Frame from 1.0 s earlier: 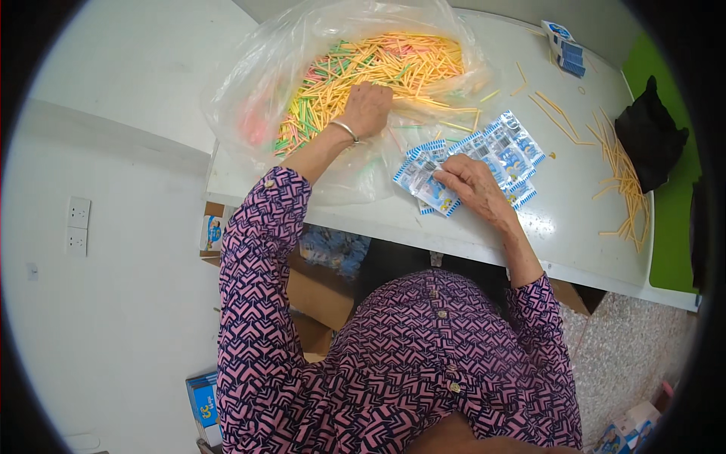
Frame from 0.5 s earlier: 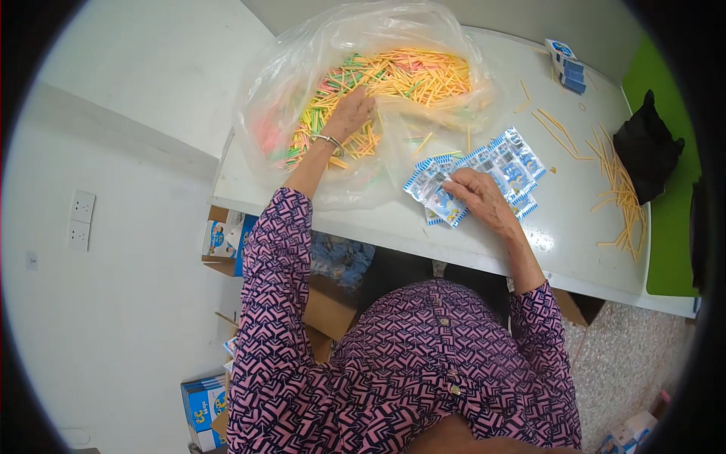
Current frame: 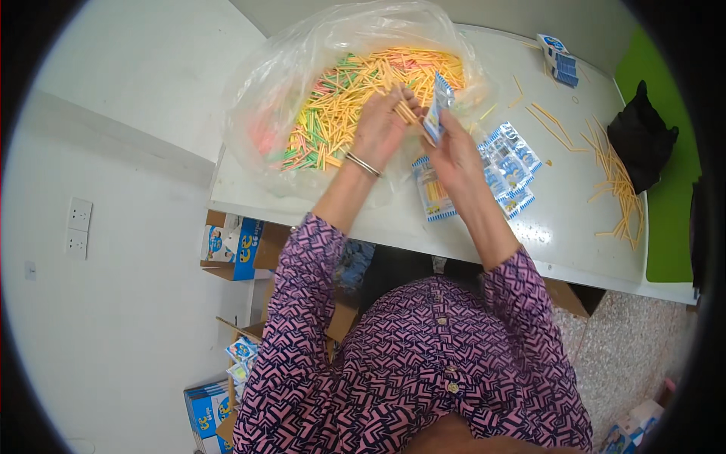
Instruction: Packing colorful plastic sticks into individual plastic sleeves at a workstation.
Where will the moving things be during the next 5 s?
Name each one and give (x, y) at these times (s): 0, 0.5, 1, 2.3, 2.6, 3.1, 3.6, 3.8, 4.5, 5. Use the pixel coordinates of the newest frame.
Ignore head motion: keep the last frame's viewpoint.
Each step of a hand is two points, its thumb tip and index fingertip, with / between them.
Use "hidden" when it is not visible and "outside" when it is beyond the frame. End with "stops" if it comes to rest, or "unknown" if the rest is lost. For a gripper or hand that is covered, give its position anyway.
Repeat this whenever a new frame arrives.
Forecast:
blue-and-clear plastic sleeve: (438, 108) (426, 94) (433, 146) (430, 149) (438, 148) (435, 148) (427, 153) (427, 153) (432, 164) (439, 174)
small bunch of colorful plastic sticks: (412, 117) (403, 109) (374, 85) (434, 158) (444, 157) (443, 155) (431, 163) (431, 163) (432, 170) (433, 182)
left hand: (398, 85)/(403, 88) (407, 91)/(405, 92) (364, 63)/(381, 74) (428, 153)/(421, 133) (394, 123)/(396, 105) (355, 150)/(366, 133) (360, 118)/(357, 118) (373, 102)/(370, 93) (419, 135)/(420, 126) (436, 166)/(430, 136)
right hand: (444, 109)/(430, 106) (433, 98)/(423, 94) (449, 139)/(442, 148) (447, 153)/(438, 157) (445, 162)/(437, 162) (441, 159)/(432, 157) (434, 163)/(427, 169) (433, 164)/(426, 171) (432, 168)/(424, 174) (442, 184)/(439, 182)

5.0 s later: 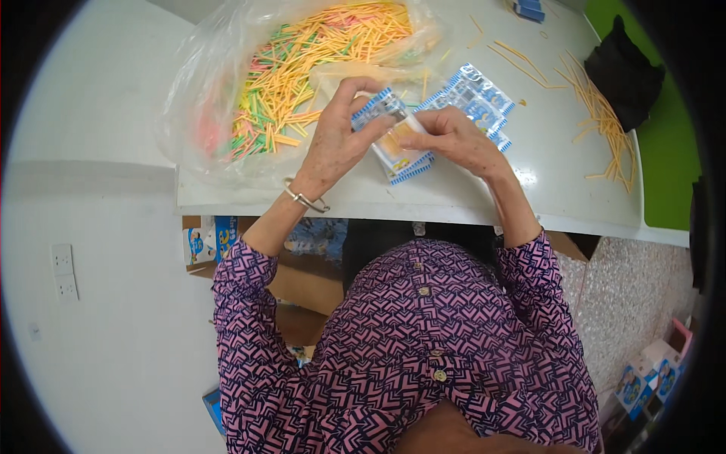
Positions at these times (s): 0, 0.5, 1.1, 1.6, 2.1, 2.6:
blue-and-clear plastic sleeve: (390, 133) (400, 146) (383, 163) stops
blue-and-clear plastic sleeve: (458, 107) (449, 117) (456, 117) (418, 112) (390, 135) (379, 148)
small bunch of colorful plastic sticks: (395, 140) (399, 149) (393, 154) (393, 154) (393, 154) hidden
left hand: (392, 123)/(380, 91) (396, 138)/(391, 115) (434, 91)/(419, 76) (405, 97)/(400, 90) (376, 117)/(376, 110) (261, 120)/(271, 103)
right hand: (402, 141)/(400, 139) (460, 125)/(469, 117) (471, 105)/(467, 94) (434, 108)/(432, 92) (405, 122)/(407, 126) (395, 136)/(407, 144)

